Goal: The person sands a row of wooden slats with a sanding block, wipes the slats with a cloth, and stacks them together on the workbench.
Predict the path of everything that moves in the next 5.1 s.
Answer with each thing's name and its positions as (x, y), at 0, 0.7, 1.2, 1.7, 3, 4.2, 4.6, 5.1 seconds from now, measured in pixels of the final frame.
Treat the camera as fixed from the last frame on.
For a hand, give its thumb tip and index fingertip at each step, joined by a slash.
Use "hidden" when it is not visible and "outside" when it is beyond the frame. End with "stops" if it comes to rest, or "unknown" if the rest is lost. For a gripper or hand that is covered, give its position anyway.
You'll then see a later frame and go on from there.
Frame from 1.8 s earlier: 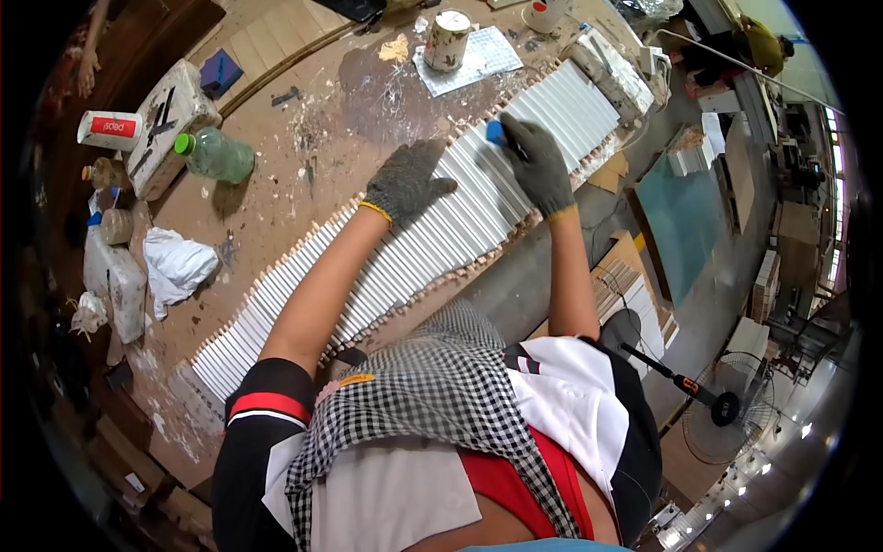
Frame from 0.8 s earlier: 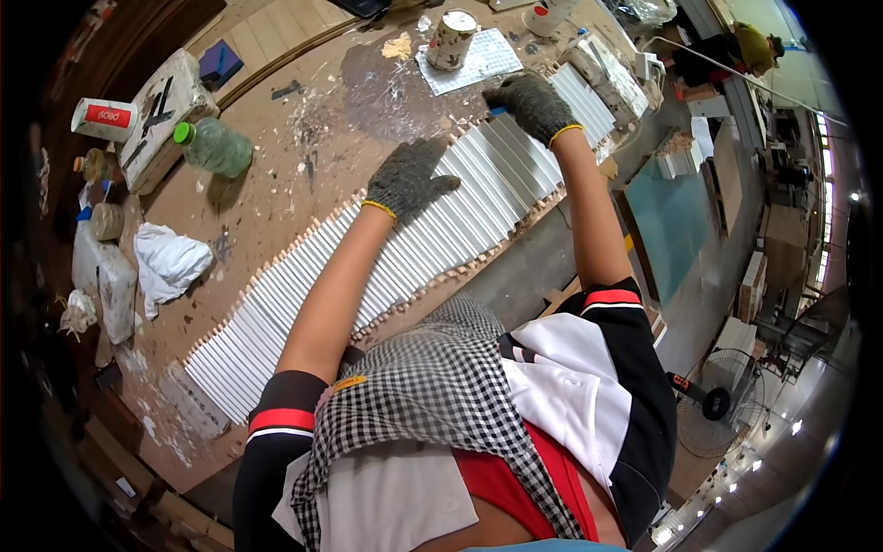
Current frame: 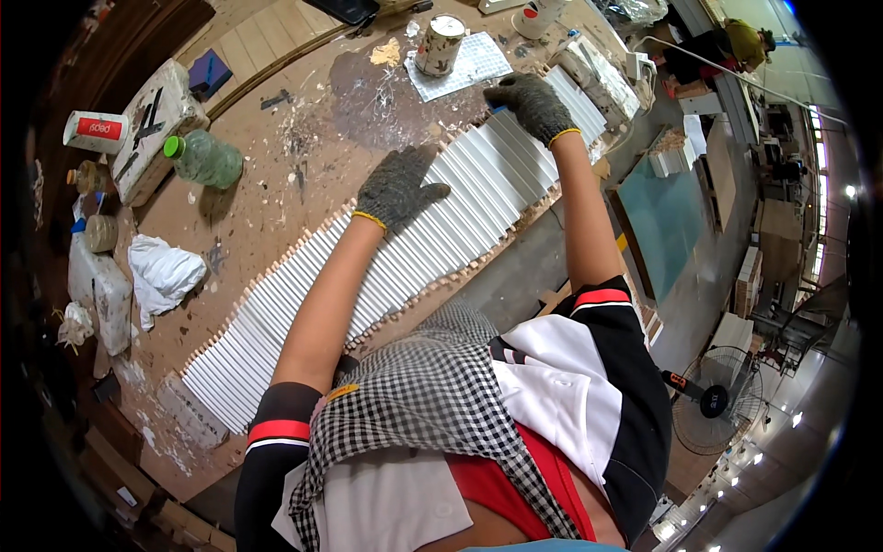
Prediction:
blue sponge block: (497, 108) (520, 98) (550, 80) (576, 75) (552, 102) (570, 150) (586, 171) (557, 171)
right hand: (512, 97)/(488, 95) (524, 87)/(510, 85) (565, 75)/(546, 62) (585, 78)/(579, 65) (544, 115)/(559, 100) (573, 158)/(580, 149) (580, 178)/(592, 168) (556, 185)/(572, 165)

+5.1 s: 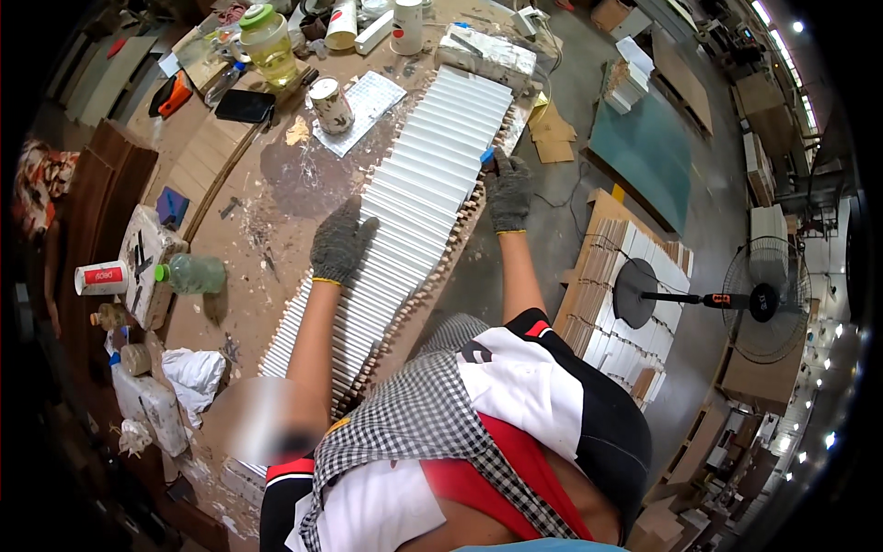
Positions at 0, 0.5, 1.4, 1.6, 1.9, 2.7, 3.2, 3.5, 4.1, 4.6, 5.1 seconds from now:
blue sponge block: (488, 157) (503, 152) (517, 158) (513, 158) (500, 151) (510, 147) (516, 120) (528, 116) (531, 101) (464, 79) (472, 80)
right hand: (494, 170)/(498, 146) (509, 163)/(508, 144) (516, 170)/(517, 152) (512, 165)/(517, 146) (501, 166)/(509, 137) (505, 158)/(519, 134) (506, 136)/(525, 113) (520, 114)/(534, 109) (524, 102)/(533, 95) (463, 80)/(469, 71) (427, 70)/(434, 67)

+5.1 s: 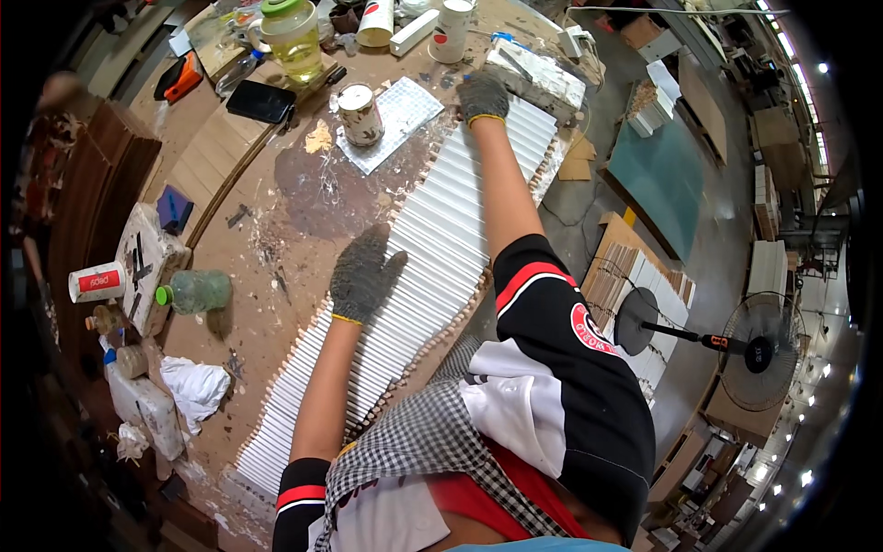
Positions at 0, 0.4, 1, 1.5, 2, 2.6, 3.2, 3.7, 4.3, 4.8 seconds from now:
blue sponge block: (507, 102) (515, 104) (445, 133) (473, 129) (525, 184) (537, 191) (489, 228) (483, 276) (488, 262) (524, 268)
left hand: (402, 256)/(380, 229) (402, 257)/(381, 229) (401, 254)/(379, 228) (402, 252)/(380, 226) (400, 252)/(377, 226) (399, 251)/(376, 225) (314, 248)/(300, 232) (397, 241)/(385, 223) (394, 232)/(386, 206) (412, 343)/(402, 301)
right hand: (460, 84)/(467, 81) (508, 108)/(517, 105) (452, 141)/(453, 131) (463, 140)/(469, 135) (521, 188)/(527, 180) (529, 195)/(540, 180) (491, 249)/(500, 221) (481, 283)/(490, 265) (486, 266)/(494, 255) (522, 274)/(528, 259)

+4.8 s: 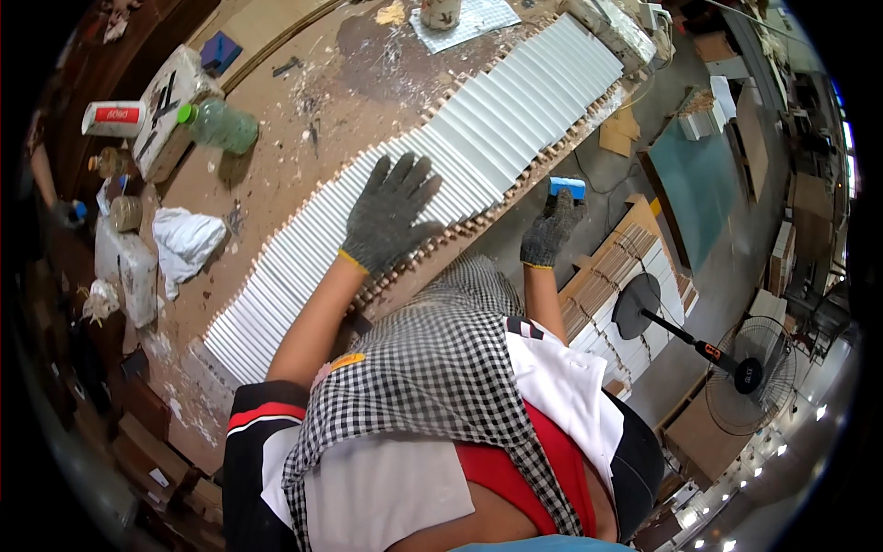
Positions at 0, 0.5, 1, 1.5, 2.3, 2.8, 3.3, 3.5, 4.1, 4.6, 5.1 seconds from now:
blue sponge block: (567, 189) (525, 216) (480, 228) (499, 194) (464, 160) (398, 132) (408, 139) (409, 135) (431, 60) (443, 38) (436, 27)
patterned paper cup: (440, 12) (440, 12) (440, 12) (440, 12) (440, 12) (432, 2) (373, 36) (389, 29) stops
small thin spatula: hidden hidden hidden hidden hidden hidden outside outside outside outside (473, 30)
left hand: (438, 225)/(441, 176) (377, 162)/(369, 130) (390, 179)/(393, 150) (433, 176)/(440, 142) (459, 190)/(449, 143) (406, 150)/(385, 132) (410, 155)/(388, 130) (409, 154)/(387, 126) (436, 75)/(418, 56) (452, 49)/(434, 41) (451, 33)/(429, 33)
right hand: (564, 193)/(572, 183) (527, 223)/(527, 214) (476, 232)/(491, 216) (507, 208)/(519, 191) (465, 177)/(466, 149) outside (360, 47)/(355, 17) outside outside outside (481, 21)/(478, 22)

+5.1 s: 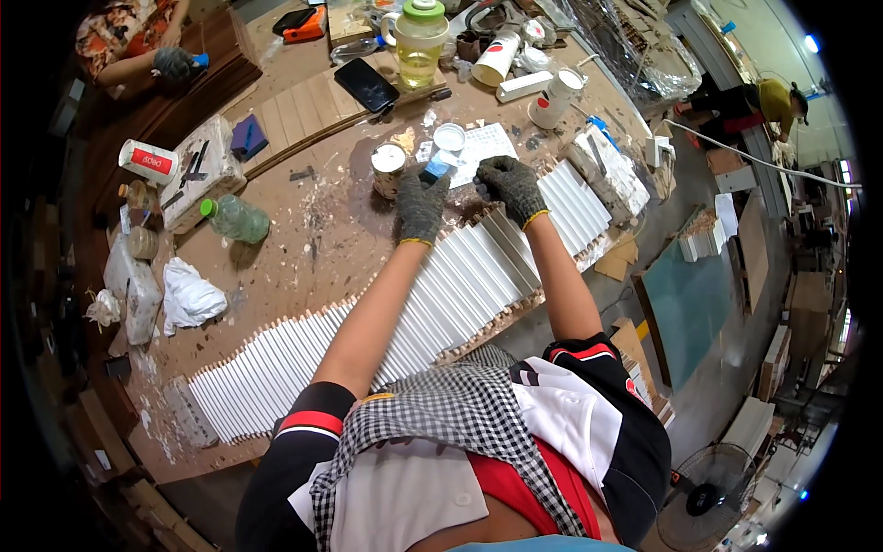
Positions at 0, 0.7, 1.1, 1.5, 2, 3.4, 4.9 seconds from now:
blue sponge block: (440, 167) (433, 194) (397, 229) (372, 246) (376, 255) (482, 336) (503, 313)
patterned paper cup: (389, 171) (389, 171) (403, 161) (461, 131) (450, 154) hidden (444, 161)
small thin spatula: (472, 177) (460, 134) hidden hidden hidden hidden hidden
left hand: (452, 177)/(433, 171) (440, 208)/(422, 197) (404, 242)/(391, 232) (380, 261)/(366, 250) (383, 269)/(371, 257) unknown
right hand: (482, 166)/(481, 165) (453, 134)/(462, 129) (397, 166)/(398, 133) (454, 126)/(475, 98) (452, 141)/(472, 113) (481, 349)/(489, 337) (498, 329)/(513, 313)

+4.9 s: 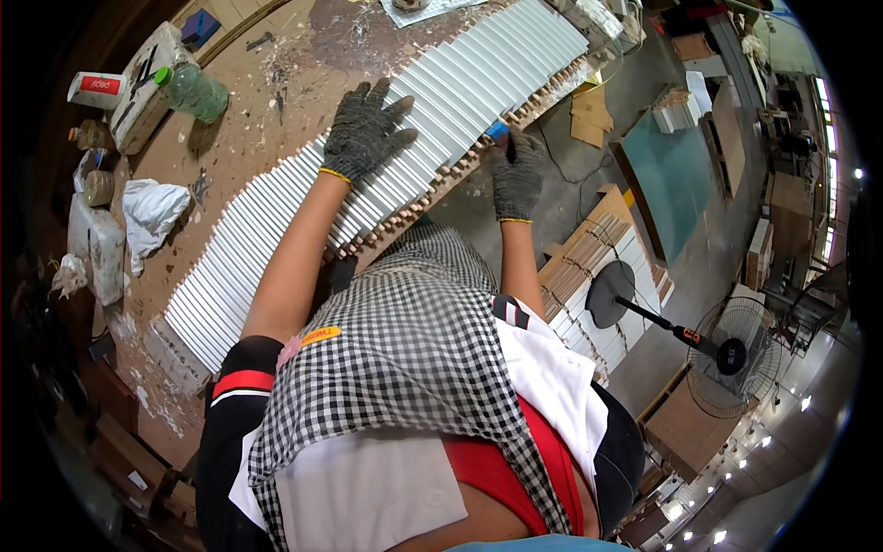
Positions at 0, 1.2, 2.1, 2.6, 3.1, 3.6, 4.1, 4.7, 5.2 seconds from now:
blue sponge block: (497, 131) (434, 187) (382, 81) (346, 120) (327, 132) (306, 139) (389, 221) (351, 183) (284, 167)
left hand: (415, 132)/(405, 98) (309, 167)/(301, 139) (337, 164)/(328, 133) (318, 179)/(294, 140) (311, 199)/(286, 162) (292, 202)/(258, 162) (275, 213)/(244, 181) (269, 210)/(242, 184) (270, 209)/(227, 171)
right hand: (494, 151)/(507, 129) (431, 194)/(435, 184) (395, 77)/(387, 72) (356, 112)/(344, 105) (333, 123)/(326, 121) (314, 134)/(306, 129) (402, 219)/(386, 205) (358, 182)/(357, 172) (295, 160)/(280, 161)

